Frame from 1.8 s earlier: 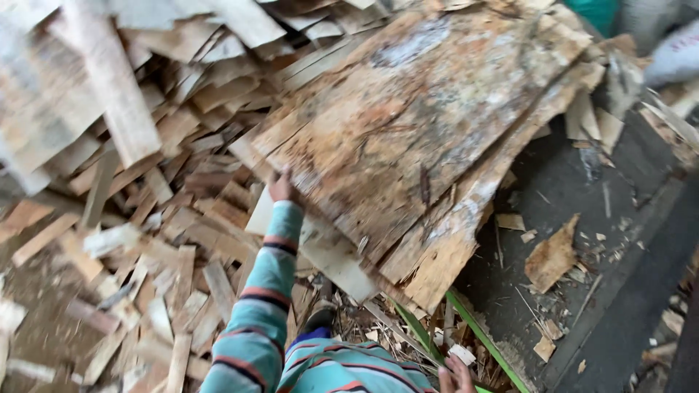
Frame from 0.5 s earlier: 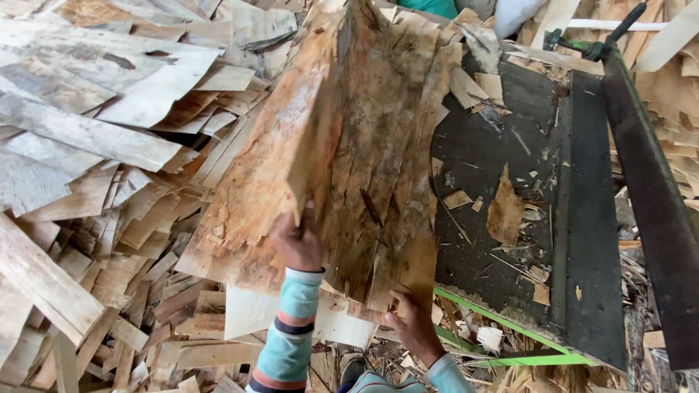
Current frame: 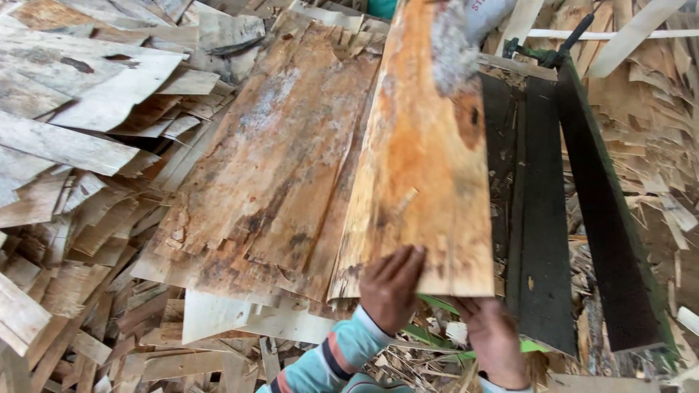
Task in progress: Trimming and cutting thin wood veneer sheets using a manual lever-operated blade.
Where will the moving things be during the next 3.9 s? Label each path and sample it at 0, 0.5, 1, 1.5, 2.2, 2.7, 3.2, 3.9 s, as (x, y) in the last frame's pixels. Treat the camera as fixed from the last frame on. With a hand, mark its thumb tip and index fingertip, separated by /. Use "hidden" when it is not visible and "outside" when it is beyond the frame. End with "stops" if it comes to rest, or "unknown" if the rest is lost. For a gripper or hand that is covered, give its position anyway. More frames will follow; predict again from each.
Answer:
orange-brown veneer sheet with notched end: (421, 147) (432, 194) (433, 182) (440, 180) (421, 184) (427, 180) (413, 184) (421, 193)
left hand: (408, 276)/(418, 247) (410, 296)/(411, 277) (336, 247)/(328, 231) (337, 243)/(331, 229) (336, 247)/(337, 234) (335, 240)/(336, 231) (329, 242)/(338, 223) (337, 222)/(345, 201)
right hand: (485, 306)/(460, 280) (494, 343)/(483, 341) (477, 344)/(470, 343) (496, 321)/(491, 318) (456, 334)/(449, 333) (486, 309)/(485, 308) (462, 320)/(458, 317) (442, 347)/(445, 324)

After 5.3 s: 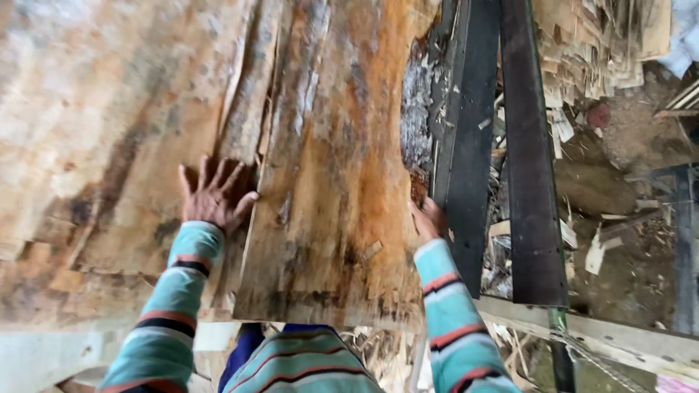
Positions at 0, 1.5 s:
orange-brown veneer sheet with notched end: (344, 147) (360, 131)
left hand: (256, 193)/(241, 160) (287, 46)/(291, 25)
right hand: (410, 204)/(422, 198) (423, 210)/(427, 214)

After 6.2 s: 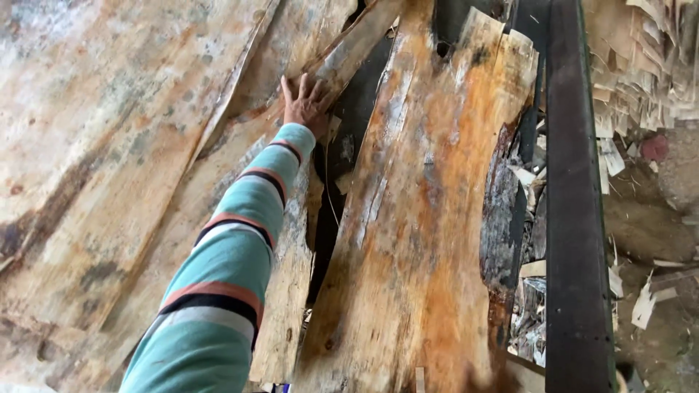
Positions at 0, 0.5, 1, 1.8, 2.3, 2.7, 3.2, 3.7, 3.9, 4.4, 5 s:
orange-brown veneer sheet with notched end: (421, 207) (418, 206) (419, 193) (429, 203) (434, 223) (444, 183) (453, 166) (441, 180) (437, 191) (428, 245) (452, 268)
long narrow mottled veneer strip: (246, 153) (249, 138) (206, 107) (211, 65) (254, 164) (96, 117) (228, 144) stops
left hand: (333, 113)/(334, 88) (316, 108)/(314, 98) (237, 25)/(258, 16) (263, 46)/(274, 38) (305, 108)/(302, 110) (272, 132)/(282, 121) (288, 271)/(305, 237) outside outside/(282, 380) (304, 386)/(306, 375) (356, 368)/(358, 362)
right hand: (418, 357)/(441, 335) (329, 208)/(360, 185) (332, 215)/(364, 186) (334, 205)/(371, 180) (376, 135)/(398, 115) (385, 111)/(409, 101) (397, 148)/(417, 125) (390, 176)/(415, 149) (398, 197)/(423, 173) (414, 356)/(444, 338) outside

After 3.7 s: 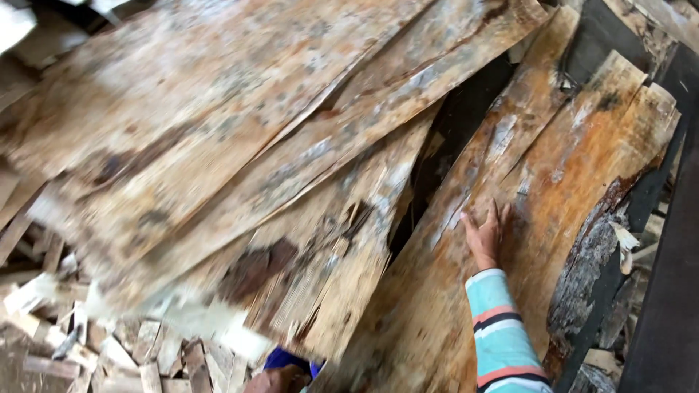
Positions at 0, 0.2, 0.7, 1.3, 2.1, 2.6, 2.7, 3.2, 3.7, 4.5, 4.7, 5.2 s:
orange-brown veneer sheet with notched end: (513, 235) (505, 244) (482, 292) (500, 324) (501, 363) outside outside outside (524, 337) (545, 324) (542, 329) (504, 323)
long lever blade with green spine and black handle: (668, 278) (668, 278) (668, 278) (668, 278) (668, 278) (677, 385) (686, 391) outside outside outside outside outside
left hand: (304, 386)/(299, 378) (317, 387)/(309, 364) (326, 377)/(330, 369) (376, 383)/(378, 378) outside/(350, 386) outside outside outside (388, 361)/(396, 348) (459, 308)/(465, 297) (465, 322)/(471, 312) (363, 360)/(375, 354)
right hand: (461, 215)/(494, 197) (463, 237)/(495, 222) outside/(471, 390) outside outside outside outside outside outside outside outside outside

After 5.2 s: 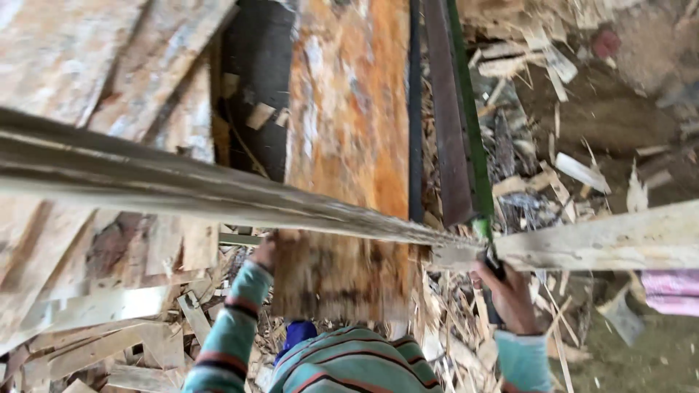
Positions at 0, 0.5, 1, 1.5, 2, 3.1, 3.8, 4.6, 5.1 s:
orange-brown veneer sheet with notched end: (349, 142) (349, 169) (352, 158) (371, 137) (360, 133) (361, 161) (359, 120) (352, 106) (359, 110)
long lever blade with green spine and black handle: (455, 109) (439, 105) (439, 105) (439, 105) (439, 105) (477, 101) (448, 100) (435, 94) (433, 101)
left hand: (279, 230)/(288, 224) (291, 268)/(283, 255) (308, 263)/(306, 246) (326, 253)/(350, 252) (296, 262)/(304, 262) (307, 279)/(311, 261) (297, 227)/(300, 215) (310, 204)/(308, 193) (302, 207)/(308, 196)
right hand: (480, 268)/(478, 266) (399, 291)/(407, 277) (378, 272)/(381, 260) (283, 254)/(300, 239) (438, 295)/(432, 287) (504, 279)/(502, 269) (456, 273)/(466, 256) (468, 272)/(476, 273) (447, 285)/(458, 282)

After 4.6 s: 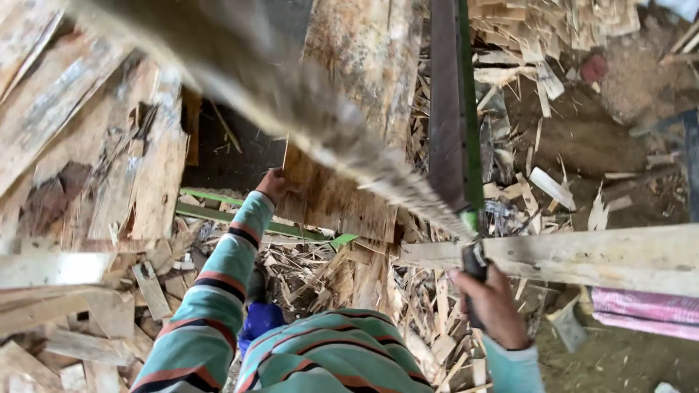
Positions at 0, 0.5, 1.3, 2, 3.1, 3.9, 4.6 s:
orange-brown veneer sheet with notched end: (355, 93) (361, 98) (357, 87) (339, 92) (326, 152) outside hidden
long lever blade with green spine and black handle: (453, 98) (449, 104) (451, 80) (462, 114) (412, 92) stops
left hand: (299, 188)/(298, 176) (290, 190)/(298, 180) (302, 178)/(303, 169) (263, 196)/(268, 183) (267, 257)/(263, 246) outside (210, 242)/(222, 233)
right hand: (451, 275)/(458, 276) (428, 285)/(438, 282) (437, 263)/(446, 264) (428, 268)/(444, 264) (353, 285)/(351, 275) outside (299, 276)/(297, 267)

